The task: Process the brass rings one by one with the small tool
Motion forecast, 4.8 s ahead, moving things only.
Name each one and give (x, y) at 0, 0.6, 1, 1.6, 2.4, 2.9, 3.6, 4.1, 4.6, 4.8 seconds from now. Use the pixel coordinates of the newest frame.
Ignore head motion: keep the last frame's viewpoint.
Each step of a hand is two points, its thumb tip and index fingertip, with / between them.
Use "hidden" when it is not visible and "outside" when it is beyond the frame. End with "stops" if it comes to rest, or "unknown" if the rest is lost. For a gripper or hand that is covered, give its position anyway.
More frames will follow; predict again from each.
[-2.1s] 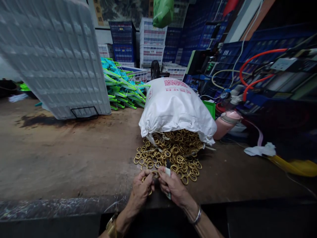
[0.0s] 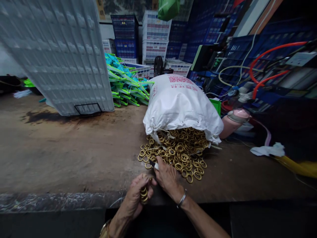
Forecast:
small knife with white handle: (156, 165) (158, 167) (171, 169) (171, 173) (162, 178) (154, 171) (150, 170) (170, 171) (174, 177) (174, 180)
bunch of brass rings: (144, 194) (142, 190) (150, 183) (156, 193) (153, 191) (139, 204) (136, 191) (143, 185) (154, 197) (158, 204)
brass ring: hidden hidden (162, 175) (161, 176) (156, 177) (147, 181) (141, 182) hidden hidden hidden
brass ring: hidden hidden hidden hidden hidden hidden hidden (160, 176) (162, 184) (163, 187)
left hand: (149, 175)/(153, 183) (148, 174)/(147, 177) (160, 179)/(162, 175) (163, 176)/(162, 182) (158, 174)/(157, 180) (146, 182)/(147, 188) (142, 177)/(143, 178) (155, 180)/(154, 173) (164, 182)/(162, 183) (166, 187)/(164, 187)
right hand: (158, 168)/(156, 161) (160, 169)/(157, 167) (162, 170)/(161, 170) (162, 172)/(163, 177) (166, 182)/(160, 178) (158, 175)/(153, 171) (154, 174)/(150, 169) (160, 172)/(161, 172) (164, 176)/(164, 182) (164, 179)/(165, 186)

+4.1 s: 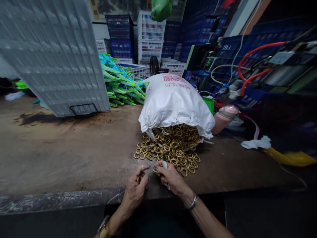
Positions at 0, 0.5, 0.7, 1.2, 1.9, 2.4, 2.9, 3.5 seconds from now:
small knife with white handle: (165, 165) (168, 171) (169, 174) (165, 177) (164, 178) (161, 181) (159, 180) (157, 181)
bunch of brass rings: (139, 180) (149, 191) (153, 197) (154, 204) (153, 207) (151, 195) (150, 193) (147, 196)
brass ring: (156, 171) (157, 178) (158, 181) (158, 191) (158, 193) (156, 185) (154, 183) (152, 187)
left hand: (150, 175)/(150, 168) (158, 176)/(157, 177) (161, 180)/(159, 181) (160, 186)/(158, 190) (160, 188)/(158, 194) (157, 177)/(156, 182) (155, 175)/(153, 182) (153, 179)/(151, 186)
right hand: (156, 167)/(157, 167) (159, 170)/(159, 177) (159, 173)/(161, 180) (158, 178)/(160, 183) (157, 179)/(161, 185) (165, 185)/(157, 181) stops

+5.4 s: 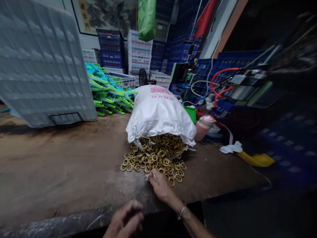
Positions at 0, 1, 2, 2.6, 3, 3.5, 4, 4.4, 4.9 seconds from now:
small knife with white handle: (155, 177) (154, 181) (146, 184) (145, 174) (153, 176) (153, 178) (151, 177) (149, 178) (147, 179)
brass ring: (148, 177) (146, 186) (148, 197) (133, 193) hidden hidden hidden hidden hidden
brass ring: hidden hidden hidden hidden (143, 179) (144, 188) (143, 185) (140, 185) (139, 186)
left hand: (142, 213)/(143, 209) (147, 186)/(145, 192) (146, 198)/(146, 207) (133, 190)/(135, 187) (136, 184)/(135, 188) (141, 194)/(145, 185) (141, 194)/(145, 190) (140, 188)/(140, 191) (140, 185)/(139, 192)
right hand: (151, 177)/(150, 180) (147, 180)/(149, 186) (150, 187)/(146, 186) (150, 175)/(146, 173) (145, 175)/(146, 179) (143, 182)/(147, 185) (142, 180)/(146, 183) (140, 179)/(143, 183) (140, 180)/(140, 185)

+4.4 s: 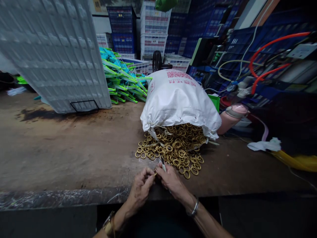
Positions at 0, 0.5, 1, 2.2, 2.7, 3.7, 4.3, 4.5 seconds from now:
small knife with white handle: (164, 167) (162, 168) (161, 171) (151, 159) (156, 167) (162, 168) (155, 175) (155, 175)
brass ring: (155, 173) (154, 174) (153, 172) (142, 178) hidden hidden hidden hidden
brass ring: hidden hidden hidden hidden (148, 167) (152, 173) (149, 176) (148, 176)
left hand: (156, 175)/(155, 178) (156, 173)/(154, 179) (154, 171)/(152, 177) (144, 175)/(145, 173) (147, 168)/(147, 169) (151, 171)/(151, 179) (151, 171)/(149, 177) (150, 172)/(148, 177)
right hand: (155, 168)/(158, 172) (155, 168)/(155, 173) (157, 171)/(156, 176) (155, 162)/(153, 155) (157, 170)/(151, 166) (155, 167)/(155, 171) (159, 179)/(153, 177) (159, 179)/(153, 178)

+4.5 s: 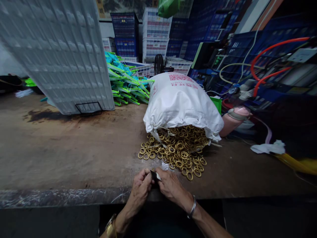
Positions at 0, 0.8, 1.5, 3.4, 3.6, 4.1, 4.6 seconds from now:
small knife with white handle: (158, 176) (156, 176) (154, 158) hidden (166, 179) (162, 172) (149, 157)
brass ring: (152, 177) (150, 177) (145, 179) hidden hidden hidden hidden
brass ring: hidden hidden hidden (163, 175) (163, 180) (161, 181) (147, 178)
left hand: (153, 172)/(151, 178) (152, 172)/(150, 177) (144, 174)/(147, 180) (163, 174)/(162, 183) (163, 175)/(161, 181) (161, 181)/(159, 189) (147, 176)/(149, 174)
right hand: (161, 181)/(156, 179) (161, 181)/(155, 179) (155, 160)/(154, 156) unknown

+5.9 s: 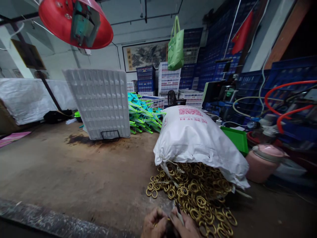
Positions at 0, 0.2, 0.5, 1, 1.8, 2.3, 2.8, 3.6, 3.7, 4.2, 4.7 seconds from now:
small knife with white handle: (177, 215) (181, 219) (182, 220) (182, 217) (170, 226) (167, 223) (156, 192) (167, 213) (171, 218) (173, 224) (174, 218)
brass ring: (169, 219) (170, 221) (171, 221) (169, 218) (162, 223) (159, 221) (148, 224) hidden hidden hidden hidden
brass ring: hidden hidden hidden hidden hidden hidden hidden (160, 214) (161, 218) (162, 224) (162, 222)
bunch of brass rings: hidden hidden hidden hidden hidden hidden outside (144, 237) (146, 237) hidden hidden
left hand: (169, 217)/(166, 222) (173, 218)/(169, 226) (172, 220)/(170, 230) (167, 217)/(165, 227) (163, 216)/(161, 225) (161, 223)/(158, 234) (147, 216)/(150, 224) (152, 217)/(150, 216) (153, 214)/(153, 216) (162, 219)/(161, 229) (162, 220)/(163, 230)

